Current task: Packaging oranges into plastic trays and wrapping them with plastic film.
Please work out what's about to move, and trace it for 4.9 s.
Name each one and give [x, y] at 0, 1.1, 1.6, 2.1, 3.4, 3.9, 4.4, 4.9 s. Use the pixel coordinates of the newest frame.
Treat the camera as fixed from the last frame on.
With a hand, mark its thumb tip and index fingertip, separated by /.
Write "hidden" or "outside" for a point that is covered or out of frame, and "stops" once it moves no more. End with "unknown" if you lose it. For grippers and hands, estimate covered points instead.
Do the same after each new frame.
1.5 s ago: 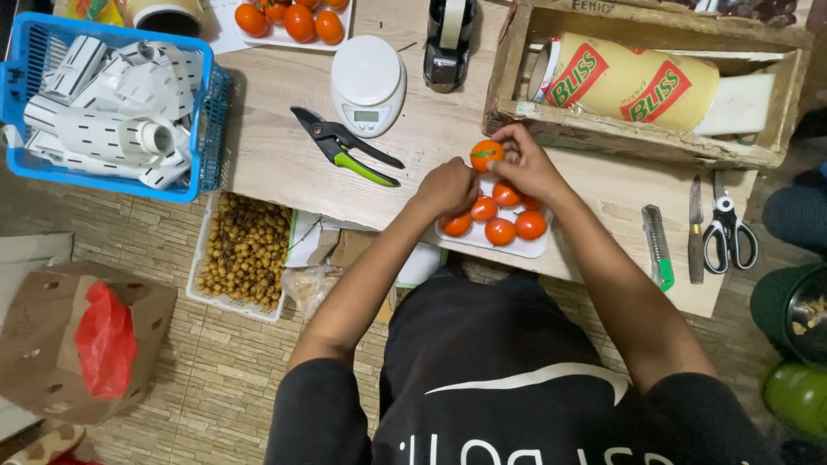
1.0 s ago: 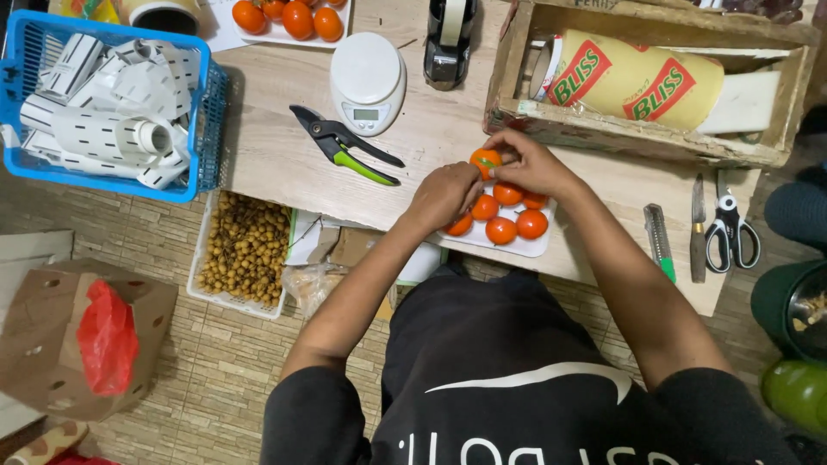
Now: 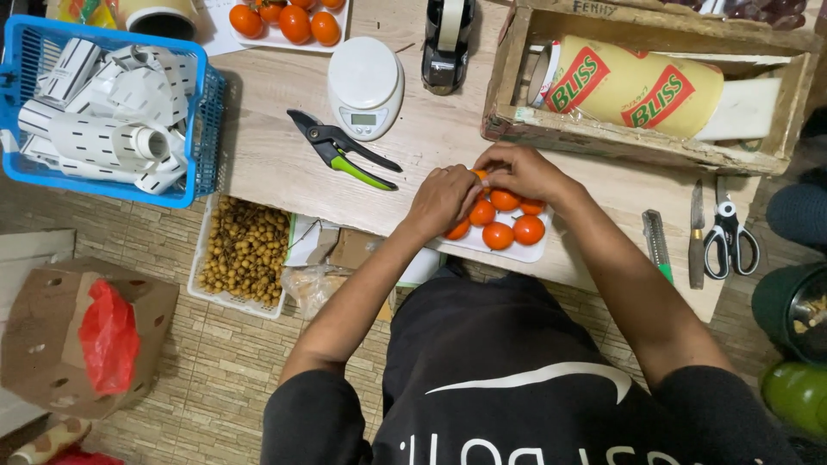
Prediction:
orange with a green leaf: [479, 178] [472, 191] stops
strip of clear tape: hidden hidden hidden hidden hidden [445, 76] [443, 77] [440, 121]
left hand: [481, 190]/[473, 187] [452, 158]/[455, 155] [449, 196]/[445, 196] [442, 175]/[446, 173] [442, 90]/[442, 70] [449, 79]/[446, 93] [448, 79]/[445, 93] [447, 146]/[448, 149]
right hand: [483, 182]/[476, 168] [484, 121]/[470, 119] [472, 184]/[465, 181] [472, 158]/[467, 155] [455, 178]/[448, 184] [452, 179]/[446, 182] [450, 176]/[442, 175] [430, 189]/[427, 181]

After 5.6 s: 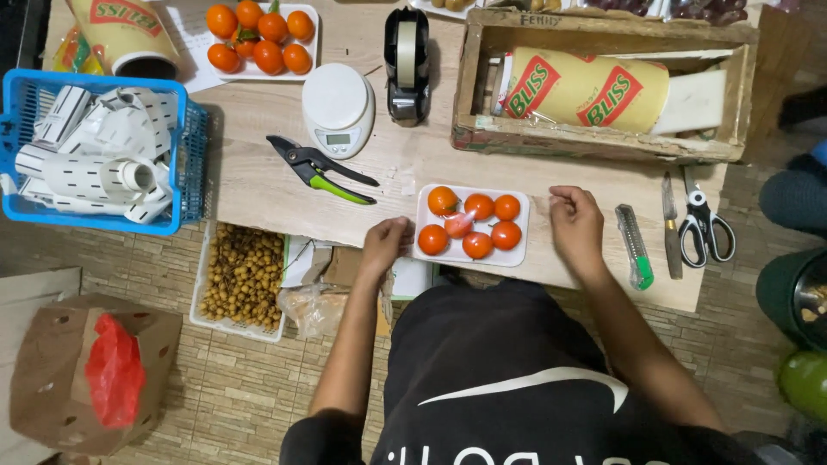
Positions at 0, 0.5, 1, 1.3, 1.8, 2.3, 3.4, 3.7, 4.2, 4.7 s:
white tray of oranges: [472, 225] [534, 218] [542, 217] [542, 217] [542, 217] [542, 217] [542, 217] [542, 217] [531, 218] [533, 232]
orange with a green leaf: [442, 200] [507, 189] [516, 188] [516, 188] [516, 188] [516, 188] [516, 188] [516, 188] [506, 190] [512, 198]
yellow Bliss plastic film roll: [585, 90] [585, 90] [585, 90] [586, 84] [589, 81] [611, 74] [632, 89] stops
left hand: [405, 219]/[408, 223] [478, 205]/[478, 208] [521, 127]/[526, 112] [532, 111]/[528, 104] [538, 90]/[537, 87] [559, 66]/[556, 69] [706, 106]/[718, 46] [692, 66]/[660, 77] [697, 64]/[680, 63] [705, 60]/[684, 56]
right hand: [556, 204]/[552, 189] [594, 227]/[585, 213] [598, 137]/[601, 121] [587, 133]/[589, 127] [583, 112]/[596, 99] [649, 103]/[652, 115] [698, 71]/[695, 72] [793, 48]/[766, 79] [545, 180]/[535, 183] [543, 195]/[530, 194]

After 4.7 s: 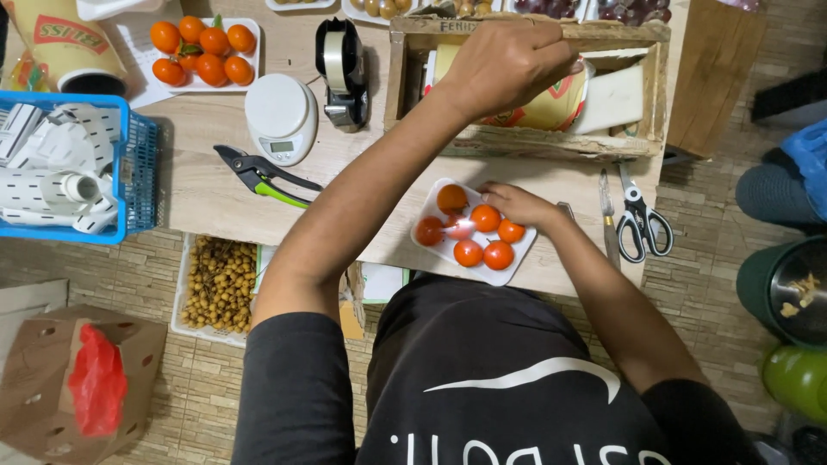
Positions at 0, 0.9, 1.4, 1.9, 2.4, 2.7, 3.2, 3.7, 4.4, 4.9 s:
white tray of oranges: [474, 231] [507, 185] [503, 179] [498, 175] [509, 215] [505, 158] [499, 158] [496, 155] [499, 158] [497, 165]
orange with a green leaf: [452, 199] [538, 139] [533, 135] [529, 129] [533, 121] [535, 116] [533, 117] [532, 115] [534, 116] [535, 124]
left hand: [580, 61]/[559, 58] [608, 66]/[584, 71] [686, 4]/[645, 26] outside [692, 130]/[697, 126] [546, 337]/[561, 337] [495, 246]/[496, 244] [489, 228]/[499, 220] [444, 254]/[463, 251] [453, 123]/[487, 148]
right hand: [482, 195]/[472, 194] [560, 179]/[549, 182] [550, 175]/[546, 186] [548, 172]/[538, 178] [549, 160]/[540, 153] [552, 155]/[542, 149] [550, 154]/[535, 157] [545, 151]/[529, 151] [546, 155]/[531, 158] [545, 169]/[539, 150]

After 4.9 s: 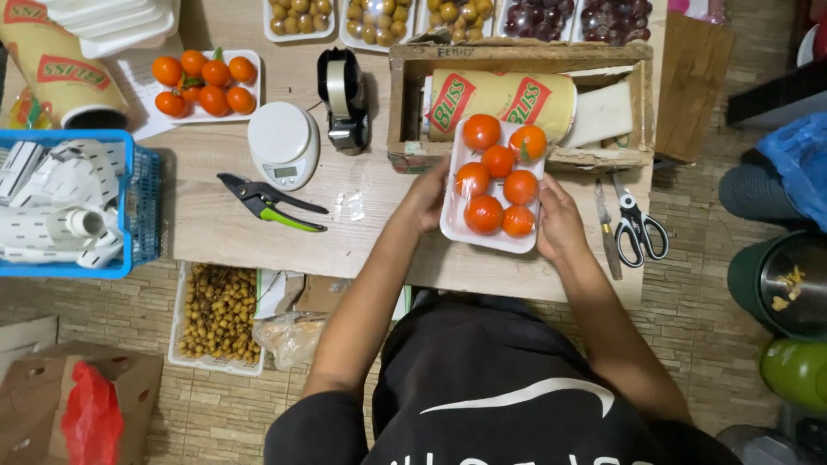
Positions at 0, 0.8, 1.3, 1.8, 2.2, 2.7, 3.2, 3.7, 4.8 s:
white tray of oranges: [494, 183] [490, 228] [487, 246] [493, 252] [492, 253] [477, 284] [493, 298] [518, 323] [523, 343]
orange with a green leaf: [527, 143] [521, 204] [518, 221] [520, 225] [518, 223] [504, 257] [524, 266] [553, 300] [565, 325]
green utility knife: hidden [564, 223] [581, 234] [540, 166] [499, 148] [647, 172] [559, 257] [551, 245] [551, 245]
left hand: [449, 146]/[482, 167] [477, 253]/[470, 221] [479, 270]/[471, 238] [480, 272]/[475, 238] [475, 270]/[471, 237] [459, 300]/[459, 268] [484, 314]/[478, 282] [507, 350]/[497, 310] [481, 255]/[492, 268]
right hand: [539, 184]/[532, 166] [552, 229]/[540, 210] [581, 256]/[582, 244] [559, 183]/[561, 165] [512, 157]/[506, 135] [664, 192]/[668, 172] [569, 252]/[573, 236] [560, 230]/[523, 248] [548, 260]/[530, 286]

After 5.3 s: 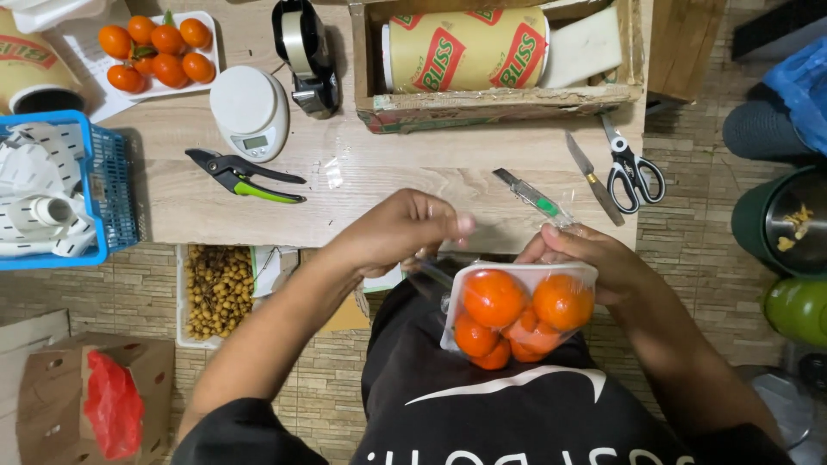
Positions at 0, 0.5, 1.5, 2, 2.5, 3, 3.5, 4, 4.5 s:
white tray of oranges: [517, 310] [518, 299] [517, 303] [514, 297] [510, 296] [514, 291] [501, 293] [501, 285] [504, 228]
orange with a green leaf: [562, 301] [558, 289] [566, 287] [560, 282] [553, 282] [558, 274] [539, 273] [535, 259] [462, 185]
left hand: [466, 221]/[462, 240] [491, 254]/[495, 263] [480, 277]/[483, 278] [482, 271]/[478, 278] [489, 271]/[483, 280] [478, 299]/[473, 307] [534, 245]/[516, 212] [558, 285]/[529, 229] [465, 188]/[456, 178]
right hand: [549, 229]/[523, 266] [557, 215]/[527, 251] [566, 199]/[569, 245] [524, 235]/[525, 248] [526, 228]/[520, 242] [562, 258]/[549, 269] [526, 242]/[506, 254] [523, 223]/[490, 236] [628, 210]/[547, 196]

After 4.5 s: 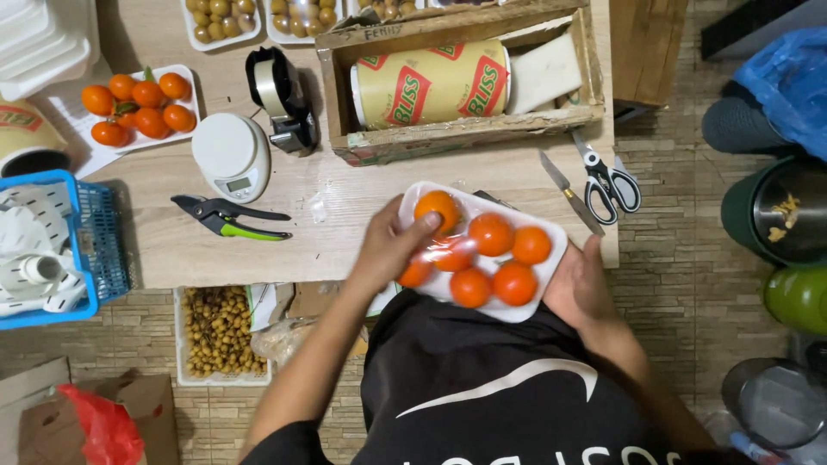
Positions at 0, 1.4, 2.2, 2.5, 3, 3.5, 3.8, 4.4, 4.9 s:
white tray of oranges: [481, 251] [494, 318] [500, 320] [493, 323] [489, 324] [495, 321] [491, 328] [481, 254] [481, 226]
orange with a green leaf: [437, 212] [447, 308] [447, 311] [442, 315] [441, 312] [446, 308] [440, 323] [417, 274] [481, 283]
left hand: [438, 217]/[431, 205] [465, 246]/[461, 256] [464, 246]/[462, 258] [463, 249]/[461, 258] [473, 277]/[467, 282] [469, 297]/[475, 294] [465, 305]/[468, 305] [479, 238]/[480, 217] [428, 220]/[452, 213]
right hand: [598, 225]/[521, 215] [516, 278]/[495, 281] [551, 237]/[552, 250] [533, 248]/[540, 258] [513, 278]/[525, 283] [526, 282]/[514, 280] [556, 310]/[508, 291] [531, 181]/[497, 197] [601, 262]/[525, 209]

